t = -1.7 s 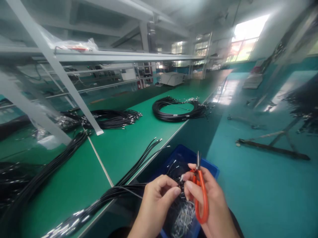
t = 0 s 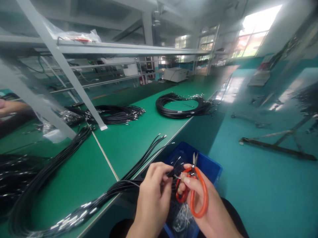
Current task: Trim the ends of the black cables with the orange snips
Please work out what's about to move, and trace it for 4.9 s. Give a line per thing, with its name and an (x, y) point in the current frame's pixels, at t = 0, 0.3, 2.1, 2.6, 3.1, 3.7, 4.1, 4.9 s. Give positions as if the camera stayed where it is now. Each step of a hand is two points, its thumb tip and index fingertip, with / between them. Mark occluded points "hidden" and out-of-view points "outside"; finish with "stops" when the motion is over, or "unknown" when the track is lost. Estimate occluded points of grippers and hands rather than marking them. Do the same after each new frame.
orange-handled snips: (194, 186) (194, 185) (187, 203) (188, 200) (190, 201) (190, 200) (202, 189) (217, 181)
black cable: (171, 175) (170, 175) (168, 173) (174, 173) (173, 174) (175, 174) (181, 178) hidden
left hand: (171, 178)/(176, 174) (171, 179)/(174, 177) (171, 176)/(170, 177) (174, 177)/(175, 179) (173, 176)/(177, 176) (174, 177)/(178, 178) (179, 182)/(182, 185) (142, 162)/(144, 164)
right hand: (186, 175)/(187, 167) (186, 174)/(187, 167) (173, 207)/(179, 203) (174, 199)/(179, 195) (177, 199)/(181, 202) (176, 203)/(182, 200) (187, 179)/(195, 170) (202, 171)/(207, 162)

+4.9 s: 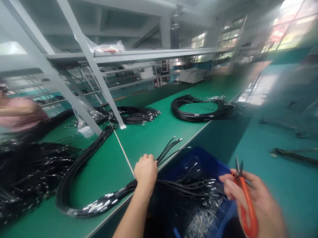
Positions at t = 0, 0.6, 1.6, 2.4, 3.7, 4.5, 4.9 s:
orange-handled snips: (244, 195) (236, 195) (222, 190) (215, 196) (227, 192) (208, 212) (222, 202)
black cable: (158, 159) (205, 170) (201, 186) (195, 185) (197, 184) (198, 182) (192, 179)
left hand: (158, 161)/(160, 164) (201, 171)/(204, 171) (204, 189)/(202, 195) (196, 182)/(197, 186) (195, 187)/(195, 193) (194, 186)/(197, 193) (192, 182)/(190, 186)
right hand: (226, 180)/(231, 172) (217, 176)/(225, 171) (206, 177)/(213, 170) (201, 183)/(202, 182) (209, 175)/(217, 169) (205, 203)/(206, 197) (210, 188)/(215, 177)

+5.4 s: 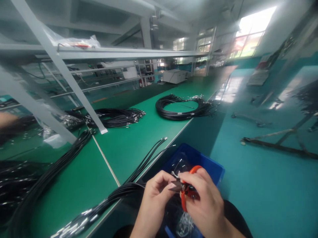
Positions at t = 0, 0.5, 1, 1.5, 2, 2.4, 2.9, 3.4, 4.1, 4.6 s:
orange-handled snips: (187, 187) (188, 195) (189, 203) (194, 203) (192, 200) (189, 205) (190, 185) (189, 186) (220, 184) (215, 185)
black cable: (176, 180) (168, 175) (174, 176) (173, 174) (174, 176) (175, 176) (179, 180) (177, 178) (173, 179) hidden
left hand: (177, 184)/(176, 187) (169, 177)/(168, 178) (175, 179)/(175, 181) (174, 177)/(173, 178) (175, 178)/(176, 182) (175, 178)/(176, 181) (179, 182)/(181, 188) (177, 181)/(179, 185) (170, 175)/(171, 177) (143, 158)/(143, 156)

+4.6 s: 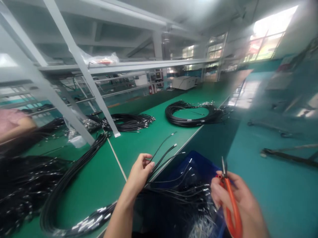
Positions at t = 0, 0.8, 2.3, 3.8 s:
orange-handled snips: (229, 196) (230, 184) (205, 192) (201, 194)
black cable: (152, 159) (194, 190) (189, 191) (183, 184)
left hand: (154, 162)/(154, 160) (191, 192)/(193, 199) (191, 195)/(189, 200) (176, 186)/(182, 185)
right hand: (212, 182)/(217, 173) (215, 172)/(223, 167) (193, 182)/(198, 176) (188, 182)/(191, 182)

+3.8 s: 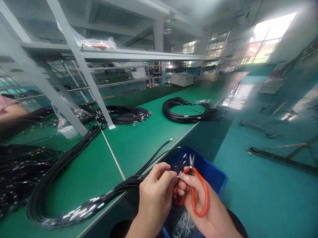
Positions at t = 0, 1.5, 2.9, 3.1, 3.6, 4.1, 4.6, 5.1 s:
orange-handled snips: (194, 185) (189, 196) (192, 203) (191, 201) (193, 204) (201, 187) (206, 194) (201, 200)
black cable: (177, 176) (172, 173) (174, 173) (175, 174) (178, 174) (185, 179) (178, 175) (178, 176)
left hand: (170, 178)/(176, 176) (172, 174)/(171, 178) (175, 175)/(176, 174) (176, 177)/(177, 176) (177, 176)/(180, 177) (182, 181)/(184, 186) (178, 177)/(177, 182) (180, 179)/(175, 182)
right hand: (182, 174)/(185, 174) (182, 191)/(185, 180) (177, 199)/(181, 201) (178, 197)/(180, 199) (178, 202)/(183, 200) (186, 174)/(193, 167) (193, 188)/(191, 181) (194, 197)/(186, 199)

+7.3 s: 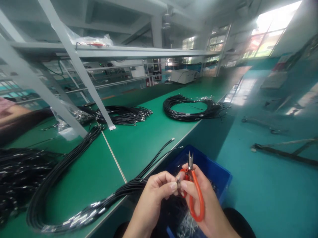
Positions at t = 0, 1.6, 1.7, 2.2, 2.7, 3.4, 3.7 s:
orange-handled snips: (193, 186) (207, 201) (203, 206) (201, 205) (201, 203) (217, 195) (226, 192)
black cable: (178, 183) (175, 180) (176, 179) (176, 180) (177, 182) (182, 183) (191, 193)
left hand: (178, 184)/(176, 190) (176, 181)/(174, 190) (177, 182)/(175, 187) (178, 181)/(176, 187) (177, 182)/(177, 188) (179, 185)/(181, 190) (194, 201)/(194, 203)
right hand: (180, 180)/(183, 168) (195, 202)/(188, 193) (197, 210)/(187, 200) (191, 204)/(188, 212) (191, 199)/(188, 204) (212, 197)/(204, 187) (210, 182)/(212, 174)

